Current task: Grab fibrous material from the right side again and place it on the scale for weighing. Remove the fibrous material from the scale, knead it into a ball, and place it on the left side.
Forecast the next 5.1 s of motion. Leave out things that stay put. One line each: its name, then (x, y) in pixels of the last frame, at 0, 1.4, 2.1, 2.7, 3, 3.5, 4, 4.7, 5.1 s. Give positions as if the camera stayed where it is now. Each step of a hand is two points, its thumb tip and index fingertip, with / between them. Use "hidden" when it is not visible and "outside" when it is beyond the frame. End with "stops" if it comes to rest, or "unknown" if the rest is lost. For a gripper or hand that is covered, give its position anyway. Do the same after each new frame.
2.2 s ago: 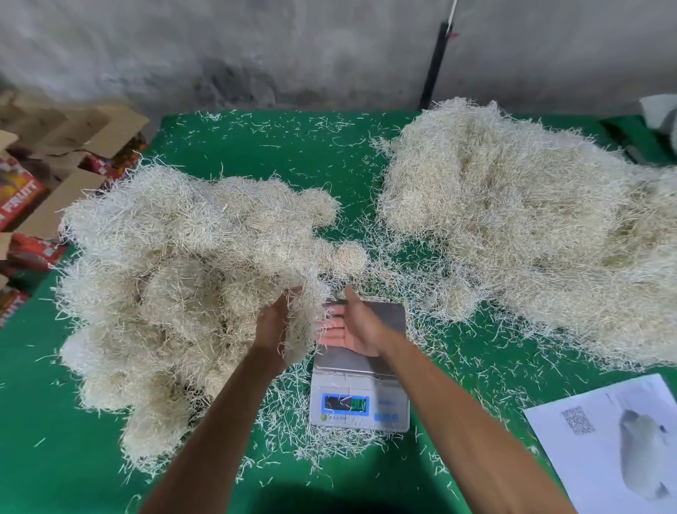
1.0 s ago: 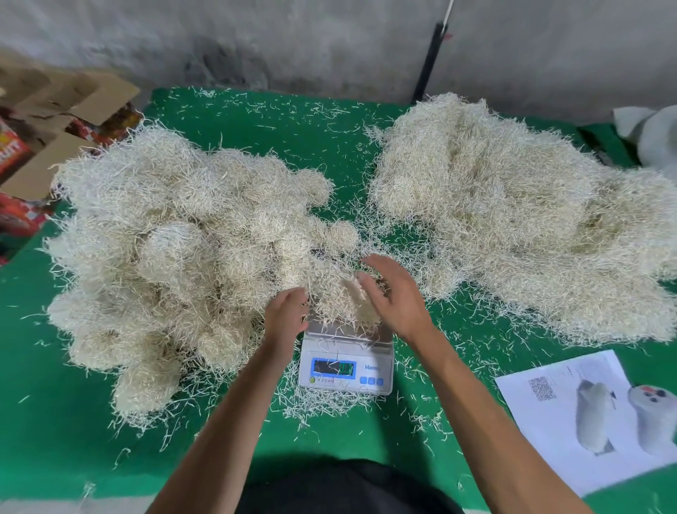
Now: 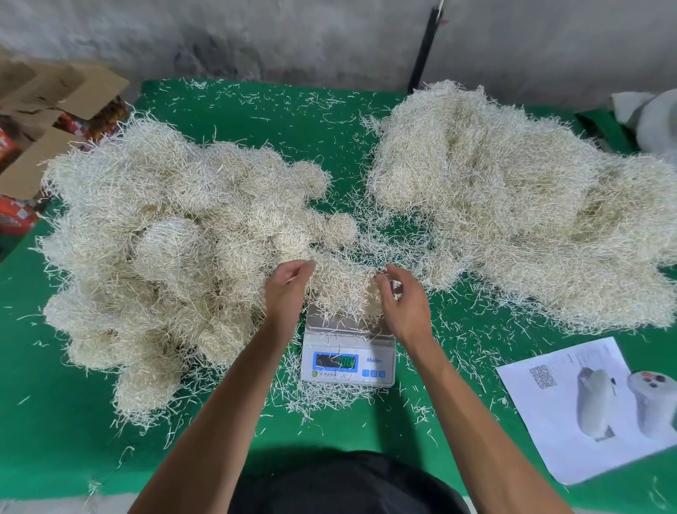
small wad of pale shredded fiber: (345, 288) (325, 205) (330, 221) (319, 225) (348, 201) (342, 226) stops
left hand: (313, 264)/(310, 263) (315, 173)/(338, 187) (328, 209)/(349, 218) (309, 200)/(321, 207) (314, 217)/(312, 212) (333, 230)/(337, 229) (474, 204)/(474, 207) (461, 185)/(465, 205) (442, 170)/(442, 170)
right hand: (382, 274)/(386, 269) (319, 201)/(320, 180) (333, 199)/(339, 187) (307, 224)/(320, 199) (335, 204)/(360, 181) (361, 240)/(379, 220) (489, 216)/(507, 202) (440, 210)/(444, 211) (469, 155)/(466, 156)

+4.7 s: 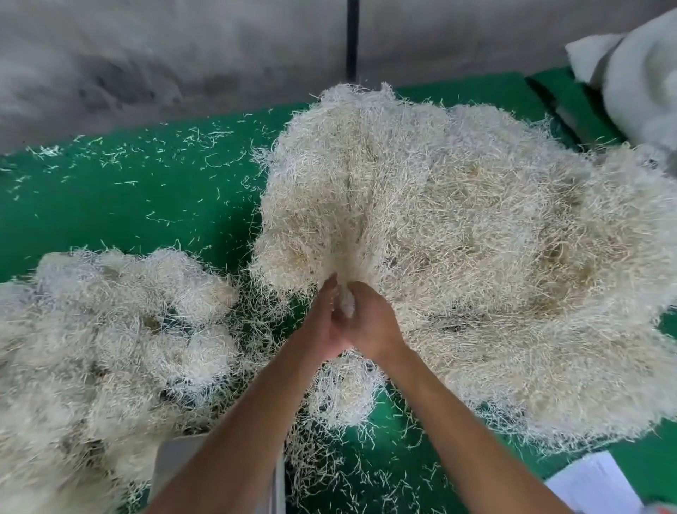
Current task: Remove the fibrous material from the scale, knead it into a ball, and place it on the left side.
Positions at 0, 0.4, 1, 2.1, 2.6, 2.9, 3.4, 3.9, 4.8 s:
large clump of pale shredded fiber: (345, 284) (316, 320) (241, 331) (136, 393) outside outside outside outside outside
left hand: (347, 274)/(365, 292) (298, 275)/(303, 270) (219, 285)/(238, 293) (50, 303)/(96, 270) outside unknown
right hand: (333, 305)/(342, 301) (327, 253)/(341, 234) (294, 280)/(303, 276) (154, 396)/(194, 363) outside/(39, 429) outside/(21, 490) outside/(126, 483) (192, 510)/(232, 495) outside/(239, 446)

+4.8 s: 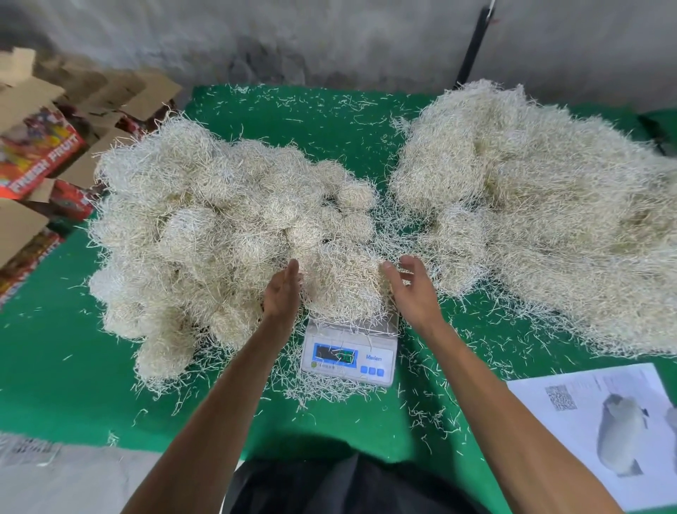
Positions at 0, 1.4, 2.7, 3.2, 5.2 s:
large clump of pale shredded fiber: (345, 284) (340, 253) (332, 272) (332, 268) (353, 257)
left hand: (297, 260)/(306, 269) (340, 228)/(344, 229) (330, 253)/(336, 259) (324, 246)/(340, 250) (340, 238)/(364, 246)
right hand: (385, 261)/(400, 255) (369, 206)/(365, 208) (431, 222)/(451, 214) (365, 239)/(374, 276) (357, 207)/(368, 230)

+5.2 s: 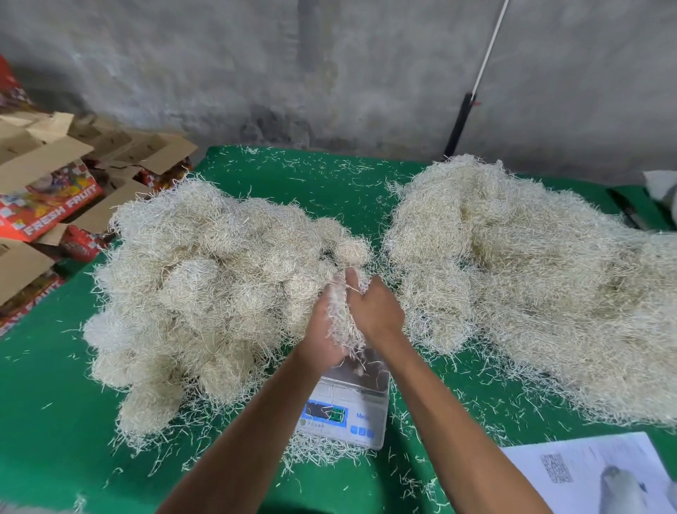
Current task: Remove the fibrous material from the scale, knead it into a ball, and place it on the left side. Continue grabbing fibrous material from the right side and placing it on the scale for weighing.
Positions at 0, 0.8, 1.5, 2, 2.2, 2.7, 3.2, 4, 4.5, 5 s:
large clump of pale shredded fiber: (346, 313) (367, 276) (344, 322) (342, 337) (342, 337) (342, 337) (342, 339) (372, 319) (395, 321) (423, 310)
left hand: (334, 293)/(357, 302) (313, 294)/(323, 299) (331, 299)/(335, 312) (297, 329)/(304, 335) (301, 330)/(309, 331) (293, 333)/(301, 332) (320, 325)/(320, 326) (349, 316)/(339, 309) (318, 305)/(309, 290) (314, 320)/(322, 325)
right hand: (351, 266)/(361, 286) (385, 244)/(371, 250) (348, 331)/(360, 294) (382, 328)/(389, 318) (385, 340)/(388, 334) (385, 347)/(393, 341) (362, 325)/(377, 315) (371, 302)/(399, 309) (403, 308)/(433, 322) (441, 294)/(462, 315)

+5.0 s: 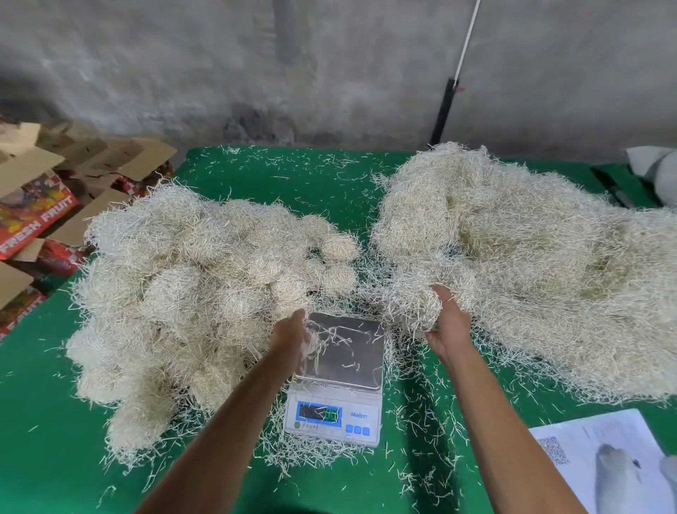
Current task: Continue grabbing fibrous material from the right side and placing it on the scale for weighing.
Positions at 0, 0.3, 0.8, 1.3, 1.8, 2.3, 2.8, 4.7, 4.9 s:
large clump of pale shredded fiber: (413, 303) (426, 311) (381, 335) (337, 332) (330, 343) (330, 343) (330, 343) (407, 299) (411, 301)
left hand: (302, 321)/(311, 326) (343, 270)/(344, 285) (333, 302)/(339, 305) (324, 328)/(309, 310) (301, 329)/(297, 319) (290, 331)/(295, 323) (297, 337)/(292, 326) (297, 289)/(297, 294) (288, 290)/(289, 294)
right hand: (428, 286)/(452, 306) (448, 296)/(465, 316) (385, 312)/(419, 323) (348, 329)/(358, 326) (372, 326)/(379, 324) (360, 334)/(382, 317) (351, 320)/(382, 304) (419, 288)/(445, 286) (426, 299)/(453, 298)

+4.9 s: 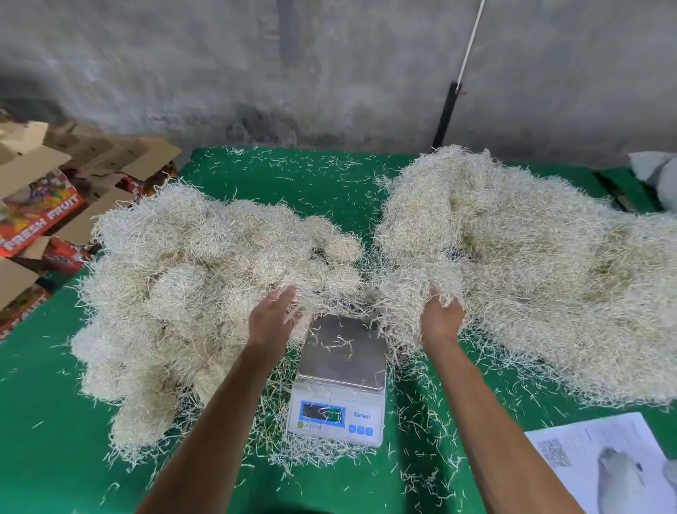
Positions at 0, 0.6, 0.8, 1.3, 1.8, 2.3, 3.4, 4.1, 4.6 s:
large clump of pale shredded fiber: (415, 302) (436, 317) (444, 321) (445, 327) (438, 342) (432, 355) (345, 345) stops
left hand: (293, 289)/(294, 293) (308, 289)/(301, 312) (338, 337)/(305, 328) (366, 246)/(350, 252) (385, 253)/(377, 259) (329, 291)/(329, 293) (321, 321)/(321, 325) (316, 330)/(302, 322) (353, 374)/(313, 316)
right hand: (430, 299)/(456, 299) (468, 322)/(480, 326) (476, 323)/(475, 329) (476, 331)/(498, 342) (463, 349)/(486, 354) (454, 362)/(471, 365) (376, 322)/(375, 343) (392, 329)/(393, 322) (383, 311)/(397, 301)

